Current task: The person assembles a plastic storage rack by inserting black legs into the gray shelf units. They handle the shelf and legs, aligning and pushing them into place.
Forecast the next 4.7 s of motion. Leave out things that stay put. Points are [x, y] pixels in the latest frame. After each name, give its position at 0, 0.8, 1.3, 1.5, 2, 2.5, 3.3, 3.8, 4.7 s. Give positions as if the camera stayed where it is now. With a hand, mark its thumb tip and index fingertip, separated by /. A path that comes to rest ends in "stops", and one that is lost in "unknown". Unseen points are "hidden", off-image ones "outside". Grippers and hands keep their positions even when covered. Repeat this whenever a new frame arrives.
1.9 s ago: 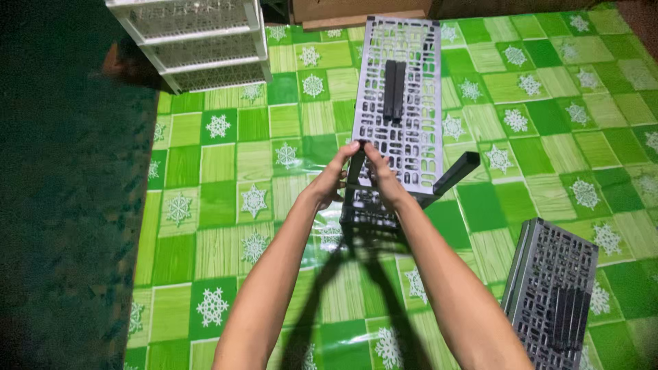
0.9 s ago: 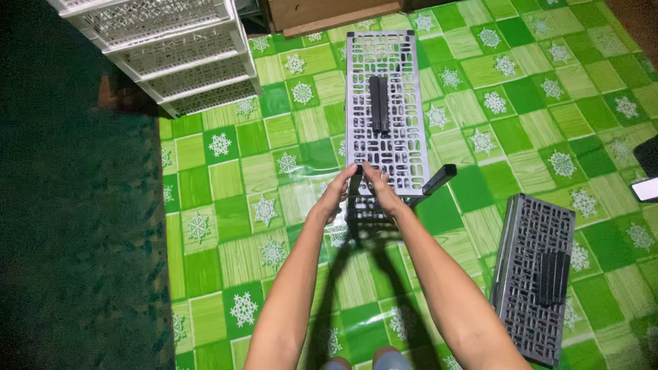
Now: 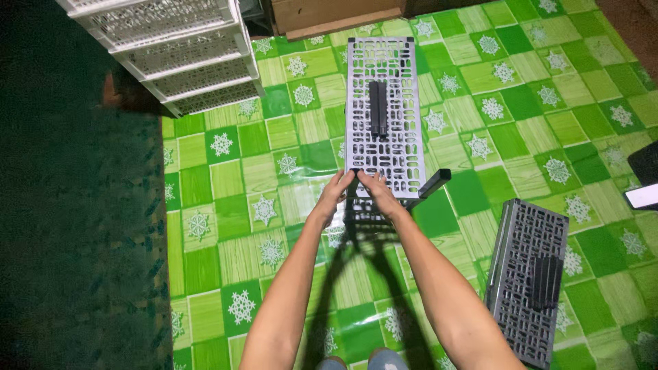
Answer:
black plastic rack leg: [353, 183] [350, 183] [352, 182] [352, 185] [345, 184] [346, 185] [354, 173] [351, 176] [389, 203]
left hand: [349, 174]/[343, 170] [347, 175]/[341, 168] [356, 198]/[345, 175] [348, 195]/[347, 180] [342, 197]/[344, 187] [344, 196]/[346, 183] [338, 199]/[343, 190] [335, 192]/[341, 187] [368, 182]/[371, 184]
right hand: [365, 176]/[359, 171] [363, 176]/[357, 173] [359, 146]/[361, 153] [341, 137]/[358, 142] [340, 153]/[356, 158] [340, 150]/[348, 155] [339, 162]/[342, 177] [336, 175]/[344, 176] [373, 214]/[384, 200]

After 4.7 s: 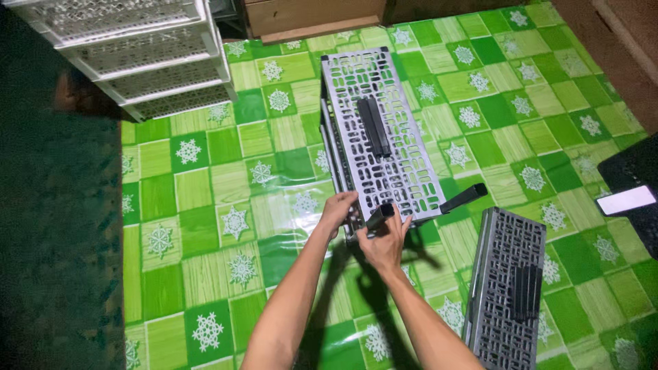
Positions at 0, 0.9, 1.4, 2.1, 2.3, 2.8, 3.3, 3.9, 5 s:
gray perforated plastic shelf rack: [377, 139] [352, 143] [349, 151] [351, 150] [349, 154] [352, 164] [352, 165] [362, 160] [368, 163]
black plastic rack leg: [379, 217] [412, 219] [426, 219] [435, 211] [456, 192] [473, 181] [472, 182] [483, 151] [491, 150]
left hand: [356, 193]/[358, 196] [367, 196]/[359, 193] [354, 193]/[350, 192] [339, 172]/[336, 173] [346, 179]/[341, 181] [326, 187]/[331, 195] [269, 182]/[276, 189] [294, 193]/[296, 202] [278, 201]/[270, 201]
right hand: [363, 228]/[374, 214] [390, 229]/[399, 210] [395, 228]/[422, 234] [383, 196]/[374, 203] [397, 193]/[388, 200] [397, 194]/[391, 203] [346, 190]/[341, 197] [362, 181]/[361, 190] [366, 183]/[376, 192]

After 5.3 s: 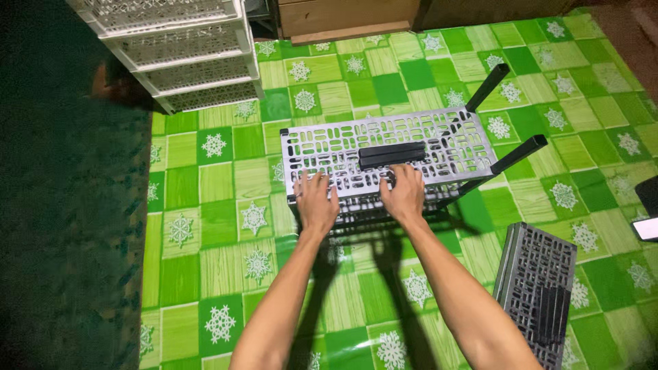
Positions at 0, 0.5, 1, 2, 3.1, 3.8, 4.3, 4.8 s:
black plastic rack leg: [393, 158] [395, 152] [365, 177] [272, 205] [265, 200] [270, 200] [271, 196] [276, 193]
left hand: [334, 188]/[327, 177] [367, 170]/[355, 156] [350, 182]/[342, 169] [297, 201]/[298, 197] [289, 202]/[287, 189] [290, 202]/[292, 190] [291, 200]/[294, 183] [290, 201]/[290, 183]
right hand: [382, 180]/[390, 169] [379, 191]/[387, 179] [380, 185]/[390, 163] [316, 208]/[315, 185] [316, 199]/[316, 180] stops

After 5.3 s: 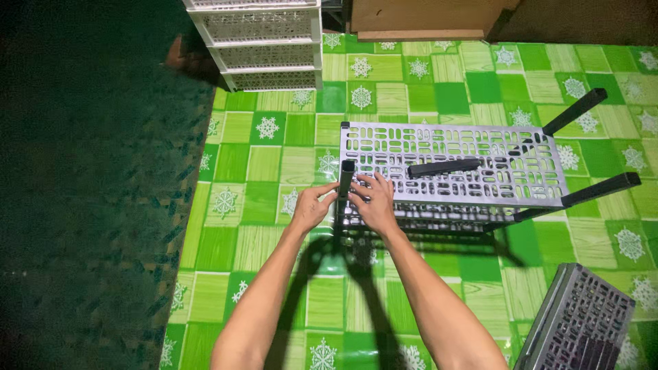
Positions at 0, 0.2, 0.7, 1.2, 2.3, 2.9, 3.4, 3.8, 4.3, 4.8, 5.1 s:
right hand: [349, 198]/[350, 186] [349, 199]/[350, 188] [350, 198]/[349, 187] [366, 202]/[349, 189] [348, 202]/[349, 191] [348, 201]/[348, 191] [348, 200]/[348, 190] [348, 199]/[347, 189] [366, 176]/[355, 174] [353, 172]/[353, 170] [354, 172]/[351, 170]

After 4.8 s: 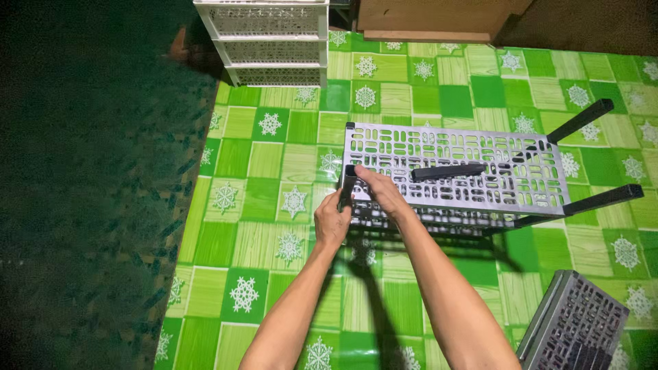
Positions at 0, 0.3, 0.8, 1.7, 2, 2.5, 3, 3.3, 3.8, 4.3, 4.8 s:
left hand: [350, 199]/[342, 187] [348, 201]/[341, 188] [330, 174]/[329, 169] [344, 174]/[339, 170] [346, 175]/[351, 172] [342, 173]/[345, 168] [344, 170]/[348, 169] [345, 172]/[349, 168] [348, 171]/[361, 177] [349, 171]/[358, 173] [346, 178]/[337, 170]

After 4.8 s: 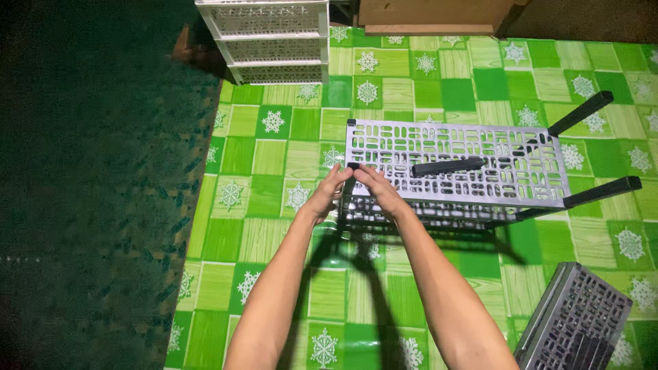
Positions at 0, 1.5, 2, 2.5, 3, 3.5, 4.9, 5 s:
left hand: [347, 173]/[338, 165] [343, 193]/[341, 176] [339, 194]/[345, 180] [343, 193]/[345, 182] [339, 195]/[345, 182] [337, 199]/[344, 186] stops
right hand: [358, 174]/[360, 163] [354, 141]/[360, 150] [331, 133]/[348, 153] [331, 144]/[351, 150] [327, 131]/[353, 147] [337, 125]/[345, 143] [339, 158]/[344, 171] [337, 169]/[345, 176]

